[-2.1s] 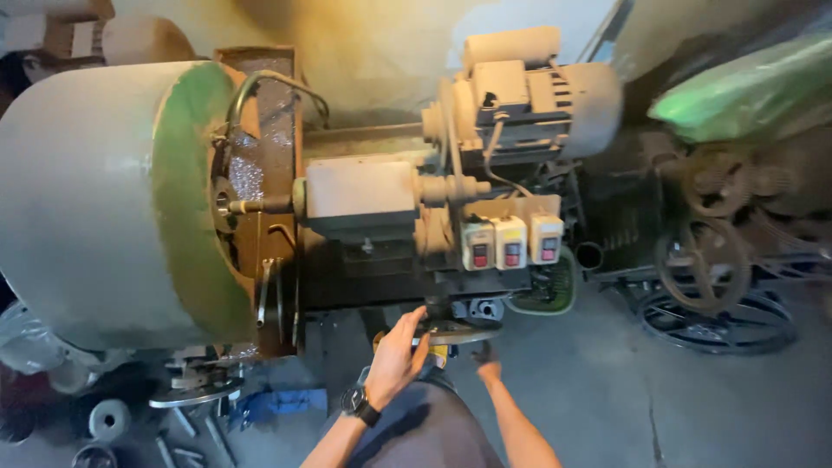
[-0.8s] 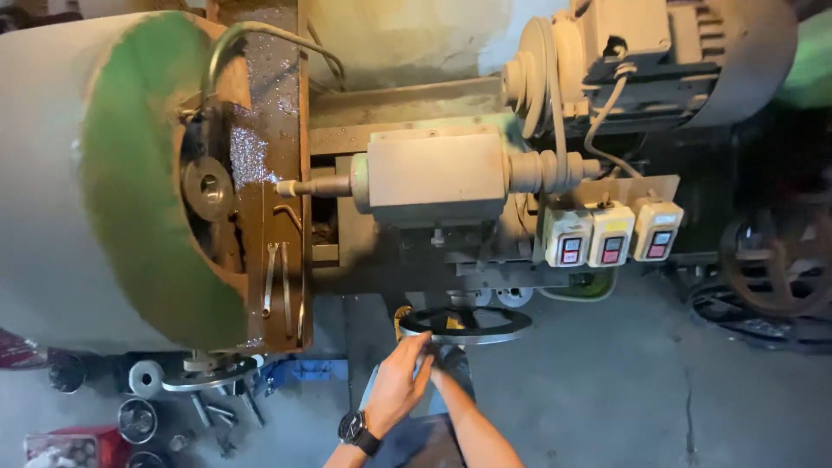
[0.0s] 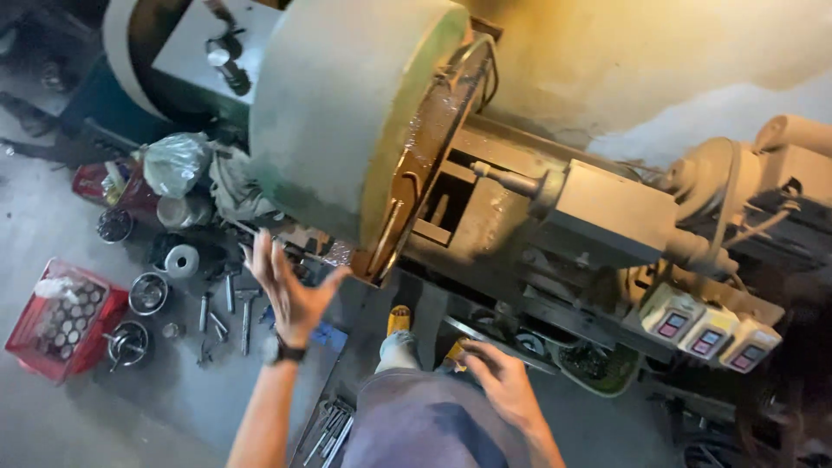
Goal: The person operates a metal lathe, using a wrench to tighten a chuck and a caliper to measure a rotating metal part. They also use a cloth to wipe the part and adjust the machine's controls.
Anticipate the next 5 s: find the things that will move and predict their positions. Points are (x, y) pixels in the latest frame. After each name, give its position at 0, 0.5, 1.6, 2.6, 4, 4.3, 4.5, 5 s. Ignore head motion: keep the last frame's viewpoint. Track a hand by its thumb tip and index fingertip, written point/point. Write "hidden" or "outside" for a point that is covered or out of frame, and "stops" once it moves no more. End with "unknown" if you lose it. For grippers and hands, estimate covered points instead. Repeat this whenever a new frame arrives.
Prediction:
green-grey chuck guard: (345, 117) (314, 87) hidden (432, 24) stops
small steel plug gauge: (465, 358) (382, 337) (344, 261) (378, 222) (401, 171) stops
round lathe chuck: (372, 145) (372, 145) (372, 145) (372, 145) (317, 149) (324, 149) (326, 146) (333, 143)
left hand: (346, 266)/(277, 246) (278, 214)/(226, 160) unknown
right hand: (471, 360)/(464, 346) (367, 339)/(362, 331) (333, 263)/(352, 227) (372, 234)/(386, 207) (398, 179)/(409, 165) (400, 177)/(411, 160) stops

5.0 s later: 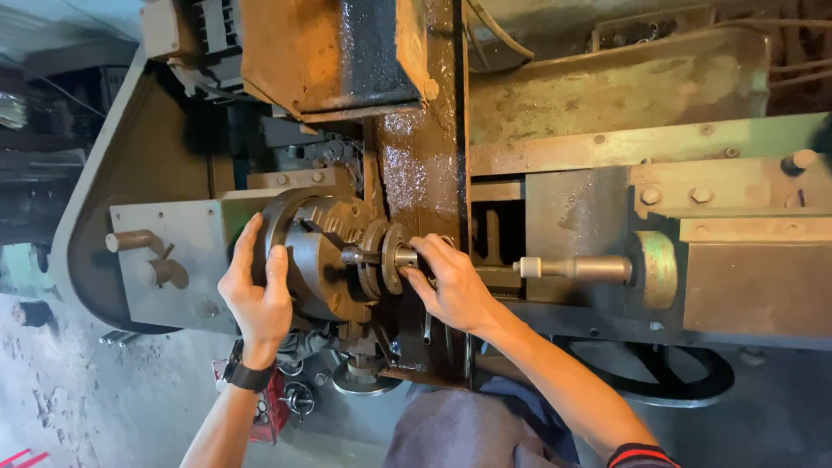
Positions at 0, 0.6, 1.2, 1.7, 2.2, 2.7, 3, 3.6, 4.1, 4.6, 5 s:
small steel plug gauge: (406, 256) (412, 259) (421, 249) hidden hidden hidden hidden (365, 283) stops
round lathe chuck: (318, 257) (306, 245) (306, 245) (306, 245) (306, 245) (306, 245) (306, 245) (311, 242) (327, 227) (312, 241) (292, 248)
long bent hex key: (468, 351) (468, 351) (468, 351) (468, 351) (468, 351) (468, 351) (468, 351) (468, 351) (468, 351) (422, 311) (421, 301)
left hand: (277, 248)/(259, 219) (392, 320)/(402, 277) (383, 293)/(407, 266) (389, 293)/(403, 266) (387, 293)/(396, 264) (389, 294)/(391, 269) (376, 308)/(384, 288) (282, 190)/(259, 173) (294, 184)/(279, 173) (271, 223)/(244, 196) (274, 275)/(230, 248)
right hand: (405, 272)/(409, 242) (410, 184)/(376, 211) (402, 180)/(373, 210) (387, 191)/(371, 213) (388, 195)/(371, 214) (398, 194)/(379, 206) (411, 194)/(399, 195) (434, 278)/(441, 270) (453, 353)/(476, 328) (461, 331)/(472, 329) (466, 310)/(467, 313)

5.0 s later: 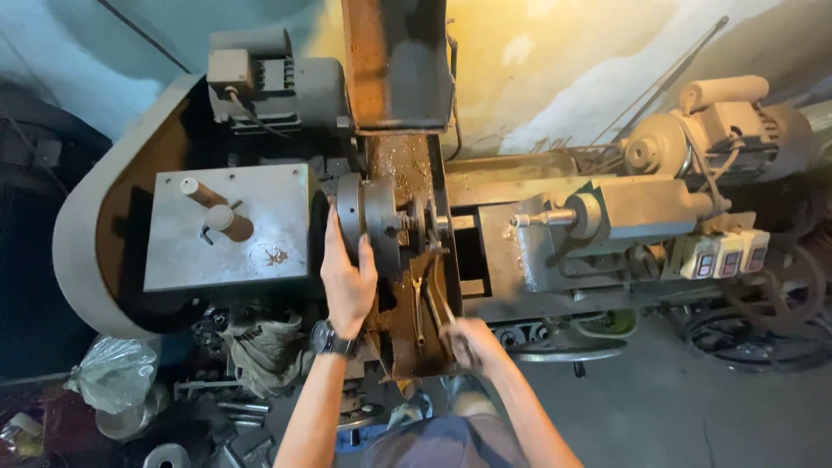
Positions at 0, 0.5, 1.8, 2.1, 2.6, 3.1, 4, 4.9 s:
small steel plug gauge: (459, 222) (461, 222) (463, 219) (461, 221) (467, 223) (450, 222) (490, 336) (456, 317)
long bent hex key: (438, 296) (423, 313) (420, 309) (419, 315) (429, 356) (452, 312) (448, 291) (448, 291)
left hand: (361, 236)/(332, 208) (444, 228)/(435, 208) (446, 231)/(439, 215) (450, 234)/(438, 217) (461, 228)/(440, 215) (450, 216)/(428, 210) (497, 352)/(486, 325) (290, 245)/(268, 215)
right hand: (451, 332)/(449, 337) (436, 321)/(413, 313) (417, 317)/(405, 314) (413, 320)/(401, 316) (462, 374)/(447, 377) (445, 258)/(446, 242) (498, 342)/(479, 320) (445, 314)/(435, 312)

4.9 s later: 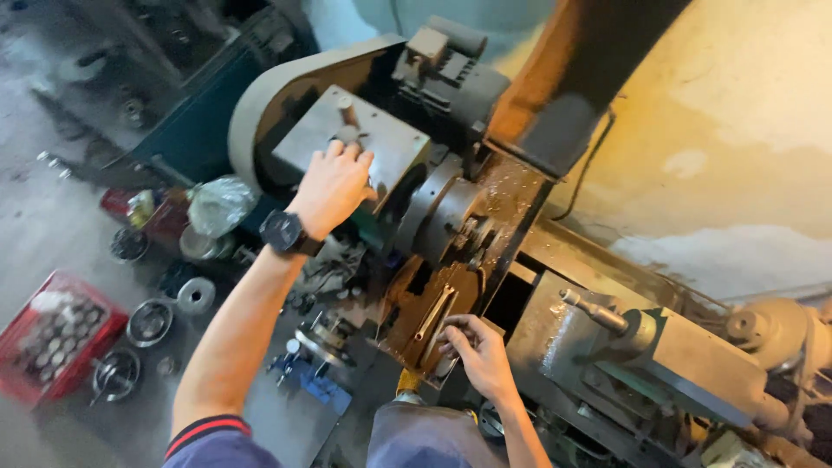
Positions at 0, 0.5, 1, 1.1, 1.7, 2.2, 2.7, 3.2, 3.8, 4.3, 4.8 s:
green-grey chuck guard: (578, 81) (565, 82) (546, 84) (541, 84) (493, 227) (598, 308) stops
spoked handwheel with crank: (555, 462) (555, 462) (555, 462) (555, 462) (555, 462) (473, 463) outside (532, 459) outside outside outside
small steel plug gauge: (458, 338) (472, 375) (494, 349) (491, 353) (511, 401) outside outside (546, 457) outside hidden hidden
sliding grinding spindle carriage: (702, 377) (702, 377) (702, 377) (702, 377) (702, 377) (563, 354) (653, 396) (600, 329) (562, 316) (635, 327) (635, 327)
right hand: (451, 330)/(445, 324) (471, 364)/(467, 360) (493, 341)/(487, 338) (491, 343)/(485, 340) (507, 403)/(504, 401) outside outside outside outside outside (672, 431)/(706, 442)

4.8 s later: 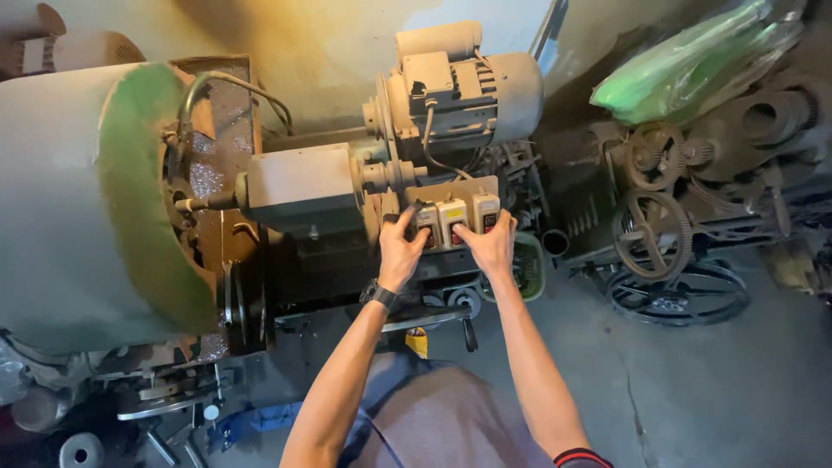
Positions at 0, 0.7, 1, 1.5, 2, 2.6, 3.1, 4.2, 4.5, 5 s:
sliding grinding spindle carriage: (302, 182) (302, 182) (302, 182) (302, 182) (290, 184) (291, 186) (300, 188) (315, 180) (316, 182) (317, 188)
left hand: (427, 231)/(413, 208) (418, 242)/(402, 211) (392, 274)/(382, 250) (352, 234)/(336, 197) (353, 238)/(330, 195) (345, 241)/(322, 199) (355, 242)/(332, 200) stops
right hand: (457, 229)/(490, 214) (489, 220)/(493, 214) (509, 277)/(505, 282) (472, 319)/(468, 328) (412, 346)/(414, 356) (370, 357)/(374, 362) (462, 333)/(466, 342) (459, 339)/(462, 345) (459, 340)/(464, 346) (373, 359)/(376, 368)

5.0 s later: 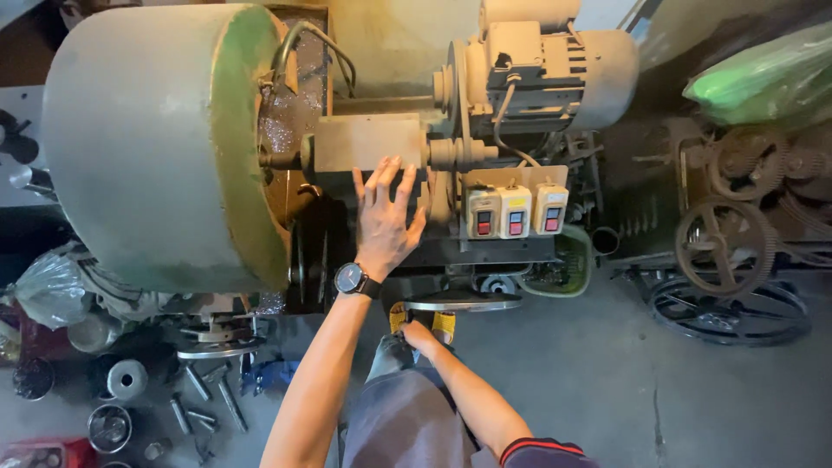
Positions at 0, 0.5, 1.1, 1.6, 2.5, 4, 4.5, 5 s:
green-grey chuck guard: (162, 149) (162, 149) (162, 149) (162, 149) (162, 149) (139, 129) (179, 51) outside
small steel plug gauge: hidden hidden hidden hidden hidden (317, 334) (280, 331) hidden
sliding grinding spindle carriage: (368, 147) (371, 144) (362, 146) (362, 140) (389, 150) stops
left hand: (421, 211)/(413, 166) (424, 207)/(414, 165) (403, 212)/(397, 168) (408, 206)/(408, 161) (493, 256)/(499, 219) (84, 272)/(11, 247) unknown
right hand: (400, 326)/(401, 335) (486, 321)/(487, 326) (397, 325)/(397, 334) (432, 327)/(433, 329) (524, 257)/(535, 221) (307, 341)/(297, 330) (276, 326)/(270, 315) (353, 295)/(353, 289)

